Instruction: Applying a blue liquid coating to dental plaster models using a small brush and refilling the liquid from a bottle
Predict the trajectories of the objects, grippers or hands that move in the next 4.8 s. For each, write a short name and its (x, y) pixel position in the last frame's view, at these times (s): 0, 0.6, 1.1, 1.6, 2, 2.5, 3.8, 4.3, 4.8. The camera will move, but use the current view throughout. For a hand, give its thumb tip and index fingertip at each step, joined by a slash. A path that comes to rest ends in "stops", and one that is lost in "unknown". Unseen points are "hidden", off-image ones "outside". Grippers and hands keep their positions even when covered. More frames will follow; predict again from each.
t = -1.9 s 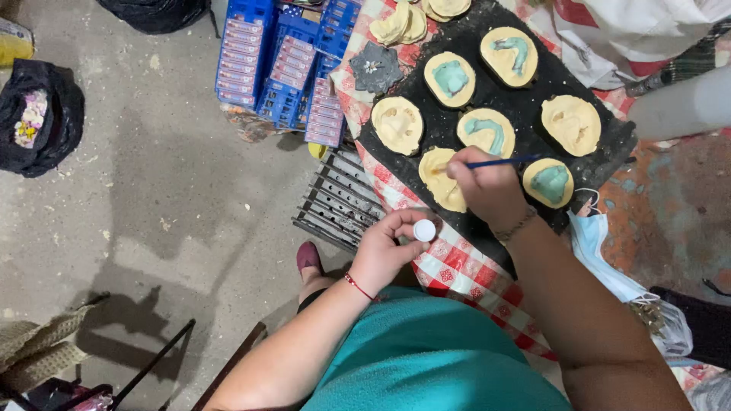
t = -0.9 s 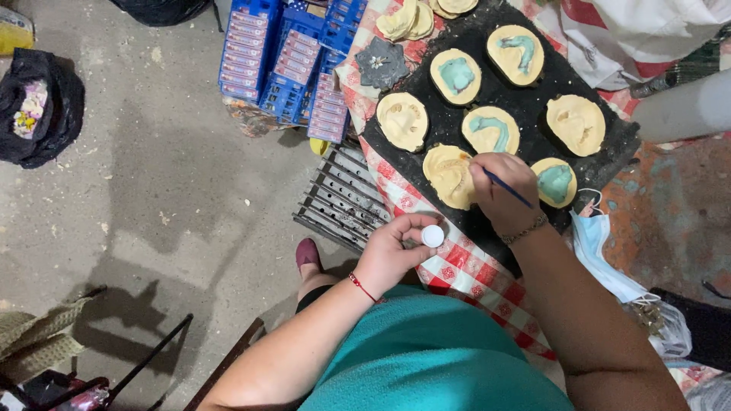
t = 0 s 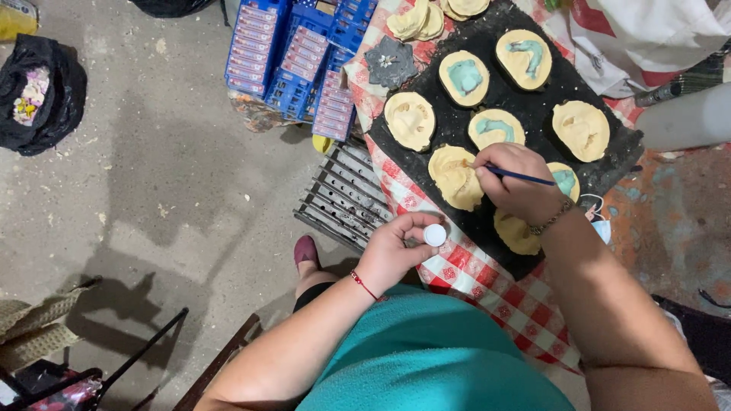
blue-handled paintbrush: (507, 174) (504, 177) (490, 150) (498, 156) (511, 241) (533, 164) (465, 161) (467, 161) (489, 152)
right hand: (476, 161)/(478, 164) (479, 168)/(481, 170) (473, 161)/(488, 165) (480, 166)/(490, 169) (459, 240)/(450, 238) (493, 170)/(491, 179) (457, 168)/(478, 177) (460, 167)/(479, 176) (476, 158)/(486, 166)

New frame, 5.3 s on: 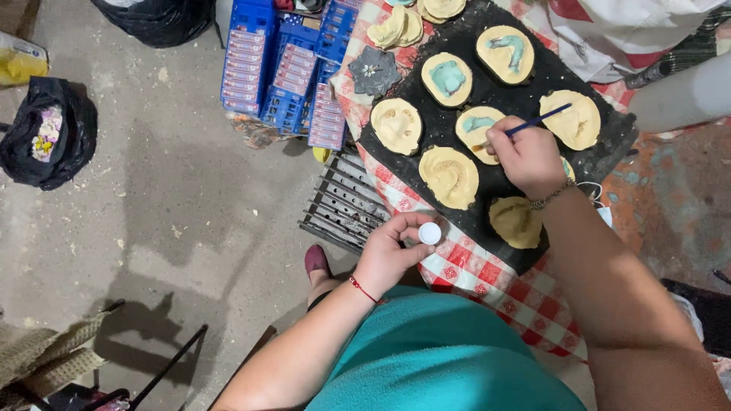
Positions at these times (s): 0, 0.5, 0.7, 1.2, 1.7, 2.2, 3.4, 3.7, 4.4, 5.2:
blue-handled paintbrush: (520, 127) (517, 145) (520, 191) (506, 256) (480, 159) (457, 138) (468, 143) (469, 168) (501, 231) (502, 166)
small white bottle cap: (429, 233) (429, 232) (428, 227) (432, 225) (417, 218) (422, 219) (422, 223) stops
left hand: (437, 252)/(431, 221) (435, 250)/(431, 219) (434, 244)/(429, 216) (438, 241)/(433, 211) (425, 233)/(415, 205) (430, 236)/(423, 207) (431, 239)/(424, 211) (430, 240)/(422, 211) (434, 239)/(427, 209) (432, 243)/(426, 216)
right hand: (490, 131)/(488, 142) (496, 138)/(489, 150) (484, 184)/(473, 189) (463, 237)/(449, 240) (455, 156)/(462, 163) (447, 141)/(451, 153) (443, 149)/(440, 159) (439, 165)/(434, 173) (472, 220)/(458, 213) (470, 164)/(471, 167)

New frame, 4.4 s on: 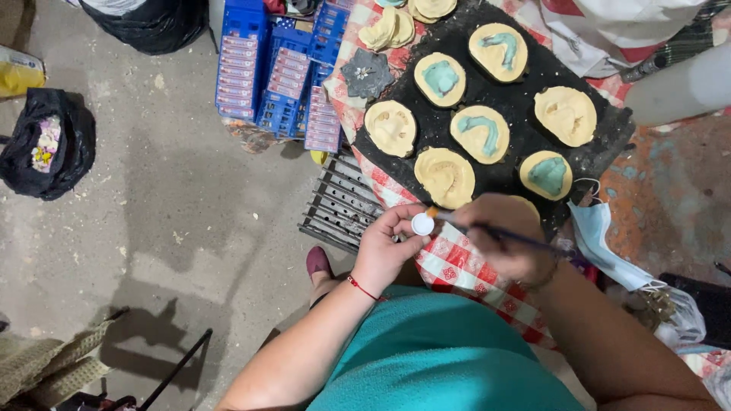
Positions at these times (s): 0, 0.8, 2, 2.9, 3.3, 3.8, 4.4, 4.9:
blue-handled paintbrush: (497, 232) (497, 165) (484, 162) (487, 261) (487, 179) (511, 171) (505, 173) (500, 171)
right hand: (468, 222)/(453, 215) (465, 164)/(466, 167) (466, 157)/(463, 172) (448, 247)/(439, 246) (456, 182)/(459, 193) (478, 164)/(470, 175) (473, 162)/(467, 180) (467, 161)/(463, 168)

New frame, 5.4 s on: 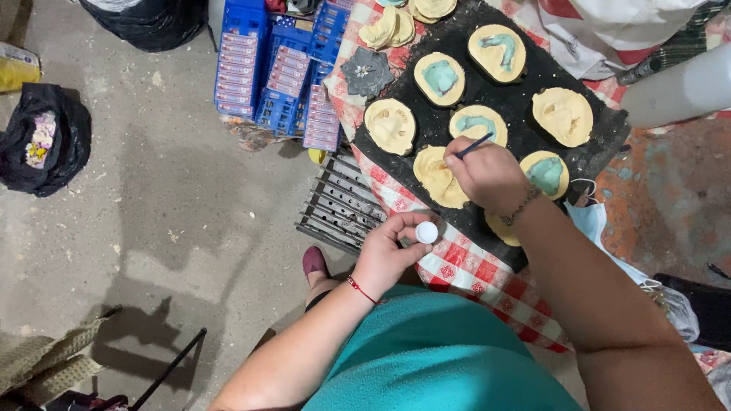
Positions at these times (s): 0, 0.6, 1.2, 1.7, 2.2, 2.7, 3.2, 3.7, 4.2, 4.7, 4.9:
blue-handled paintbrush: (466, 151) (470, 150) (494, 143) (511, 120) (536, 144) (502, 224) (487, 204) (525, 184) (515, 268) (538, 225) (580, 171)
small white bottle cap: (426, 233) (424, 233) (427, 234) (420, 233) (427, 233) (427, 233) (424, 236) (425, 228) (444, 226) (453, 218) (445, 213)
left hand: (433, 250)/(427, 220) (431, 250)/(424, 220) (432, 251)/(427, 222) (427, 250)/(421, 222) (431, 251)/(426, 221) (433, 251)/(428, 220) (430, 253)/(425, 224) (432, 246)/(426, 214) (448, 240)/(446, 214) (460, 235)/(458, 209) (452, 229)/(444, 202)
right hand: (449, 155)/(450, 155) (448, 164)/(443, 170) (466, 152)/(461, 158) (484, 125)/(480, 130) (509, 145)/(507, 150) (470, 207)/(464, 201) (457, 201)/(454, 201) (497, 184)/(487, 187) (475, 244)/(460, 238) (492, 215)/(477, 218) (528, 166)/(514, 175)

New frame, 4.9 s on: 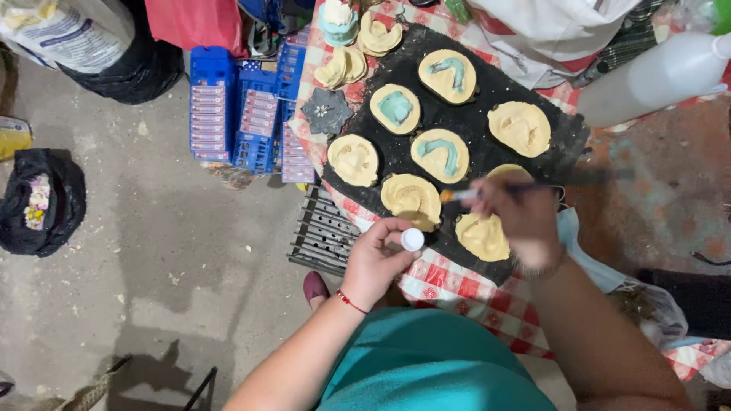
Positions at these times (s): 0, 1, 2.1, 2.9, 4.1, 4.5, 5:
blue-handled paintbrush: (531, 186) (467, 127) (435, 139) (473, 98) (691, 99) outside outside
small white bottle cap: (412, 240) (411, 252) (406, 256) (405, 254) (412, 259) (450, 282) outside
translucent white plastic bottle: (653, 79) (653, 79) (653, 79) (653, 79) (664, 72) (706, 152) (649, 383)
left hand: (420, 255)/(410, 228) (419, 267)/(411, 243) (416, 271)/(408, 247) (416, 268)/(406, 244) (421, 279)/(411, 244) (458, 306)/(452, 259) outside
right hand: (482, 187)/(471, 195) (443, 139)/(449, 151) (415, 140)/(420, 147) (444, 114)/(445, 121) (636, 76)/(728, 66) (642, 173)/outside outside

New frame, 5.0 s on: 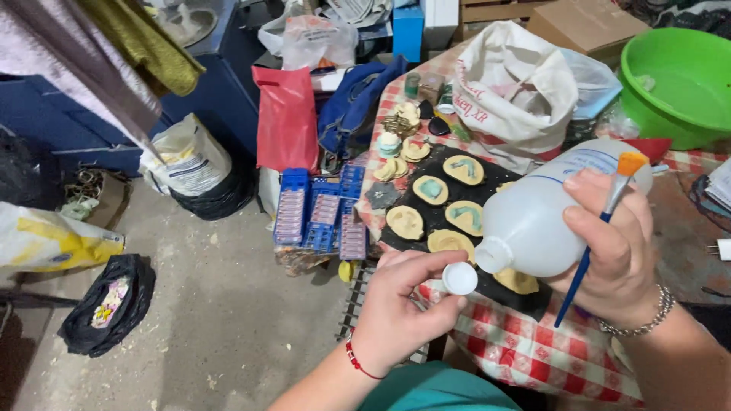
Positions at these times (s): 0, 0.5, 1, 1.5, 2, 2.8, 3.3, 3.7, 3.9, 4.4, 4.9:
blue-handled paintbrush: (594, 240) (576, 267) (586, 281) (561, 325) (661, 286) (628, 175) (583, 220) (525, 238) (522, 244) (493, 188) (492, 191)
small white bottle cap: (459, 279) (438, 299) (440, 306) (426, 329) (429, 298) (436, 280) (458, 253) (458, 259) (459, 264) (460, 271) (464, 276)
translucent white plastic bottle: (562, 209) (555, 221) (568, 232) (528, 289) (610, 260) (603, 162) (594, 157) stops
left hand: (460, 300)/(466, 264) (436, 323)/(442, 281) (441, 332)/(447, 287) (426, 354)/(436, 312) (432, 317)/(440, 282) (445, 293)/(437, 267) (465, 264)/(458, 245) (465, 268)/(457, 246) (463, 275)/(459, 254) (465, 280)/(461, 262) (467, 288)/(466, 265)
right hand: (530, 253)/(576, 217) (533, 259)/(548, 248) (546, 265)/(558, 262) (496, 322)/(539, 292) (576, 293)/(662, 241) (591, 166)/(639, 153) (544, 217)/(533, 218) (487, 238)/(480, 239) (483, 244)/(480, 245) (481, 199)/(480, 209) (481, 196)/(480, 203)

